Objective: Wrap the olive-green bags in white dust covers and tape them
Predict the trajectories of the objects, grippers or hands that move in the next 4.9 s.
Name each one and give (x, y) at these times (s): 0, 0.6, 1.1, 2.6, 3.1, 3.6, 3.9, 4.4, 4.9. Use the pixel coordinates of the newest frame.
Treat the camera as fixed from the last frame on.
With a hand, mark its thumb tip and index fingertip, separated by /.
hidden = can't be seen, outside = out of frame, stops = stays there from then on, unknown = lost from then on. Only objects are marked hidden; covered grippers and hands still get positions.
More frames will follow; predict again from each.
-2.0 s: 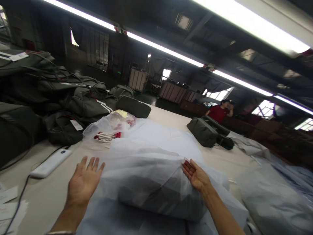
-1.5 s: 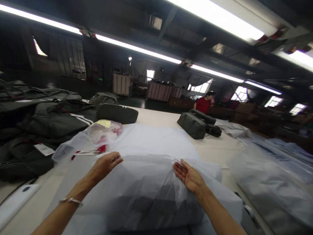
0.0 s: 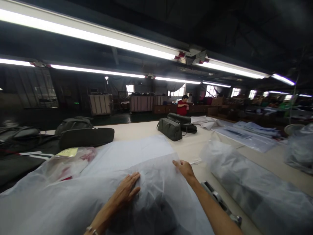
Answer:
olive-green bag in a white dust cover: (130, 199) (133, 197) (135, 199) (141, 192) (138, 195) (124, 210) (119, 204) (118, 199) (113, 195)
left hand: (138, 186)/(141, 175) (135, 186)/(140, 175) (137, 186)/(140, 175) (138, 182)/(138, 172) (139, 183)/(137, 175) (141, 188)/(141, 177) (141, 190)/(140, 176) (142, 195)/(142, 176) (143, 192)/(140, 179)
right hand: (174, 159)/(177, 162) (183, 167)/(177, 171) (181, 167)/(180, 173) (227, 199)/(229, 206) unknown

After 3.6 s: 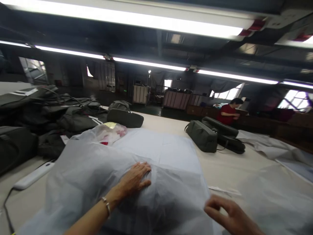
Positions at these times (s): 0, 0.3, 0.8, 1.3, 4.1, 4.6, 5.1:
olive-green bag in a white dust cover: (130, 193) (127, 184) (128, 179) (126, 173) (119, 185) (117, 180) (116, 176)
left hand: (149, 183)/(152, 172) (149, 185)/(152, 171) (149, 189)/(153, 171) (150, 187)/(151, 173) (152, 185)/(153, 171) unknown
right hand: (196, 202)/(200, 208) (155, 171)/(155, 170) (154, 169)/(157, 165) (156, 163)/(156, 160) (201, 184)/(200, 179) unknown

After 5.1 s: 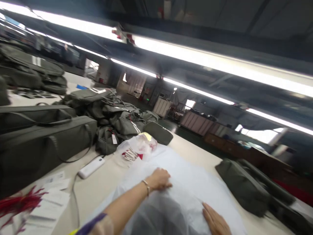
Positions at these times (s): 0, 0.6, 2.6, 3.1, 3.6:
olive-green bag in a white dust cover: (169, 206) (167, 202) hidden outside (187, 217)
left hand: (174, 190)/(170, 185) (146, 170)/(145, 171) unknown
right hand: (204, 217)/(200, 209) (209, 219)/(205, 209) outside unknown

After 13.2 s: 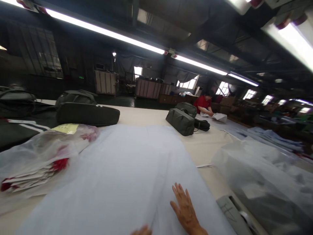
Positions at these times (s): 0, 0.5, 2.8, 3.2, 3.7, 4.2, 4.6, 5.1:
white translucent dust cover: (108, 183) (119, 167) (118, 164) (120, 161) (126, 160) (123, 162) (125, 162) (119, 167)
left hand: outside/(157, 217) (152, 185)/(155, 181) (136, 166)/(137, 167) (144, 171)/(147, 167) (159, 150)/(164, 149) (149, 144)/(151, 142) (155, 156)/(156, 149) (150, 150)/(147, 145)
right hand: (173, 202)/(171, 187) (173, 190)/(170, 186) (154, 158)/(155, 153) (156, 164)/(157, 156) stops

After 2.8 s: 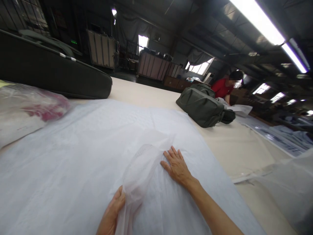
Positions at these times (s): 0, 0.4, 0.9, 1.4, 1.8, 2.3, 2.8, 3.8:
white translucent dust cover: (93, 170) (96, 168) (108, 167) (108, 161) (110, 162) (100, 168) (105, 162) (109, 164)
left hand: (129, 187)/(132, 181) (147, 203)/(152, 185) (176, 153)/(183, 150) (156, 137)/(159, 133) (165, 156)/(165, 145) (155, 146)/(151, 136) (159, 148)/(154, 137) (166, 151)/(160, 140)
right hand: (162, 161)/(163, 151) (167, 174)/(168, 158) (170, 177)/(168, 161) (170, 176)/(168, 160) (170, 176)/(168, 160) (166, 176)/(168, 160) (166, 177)/(168, 159) unknown

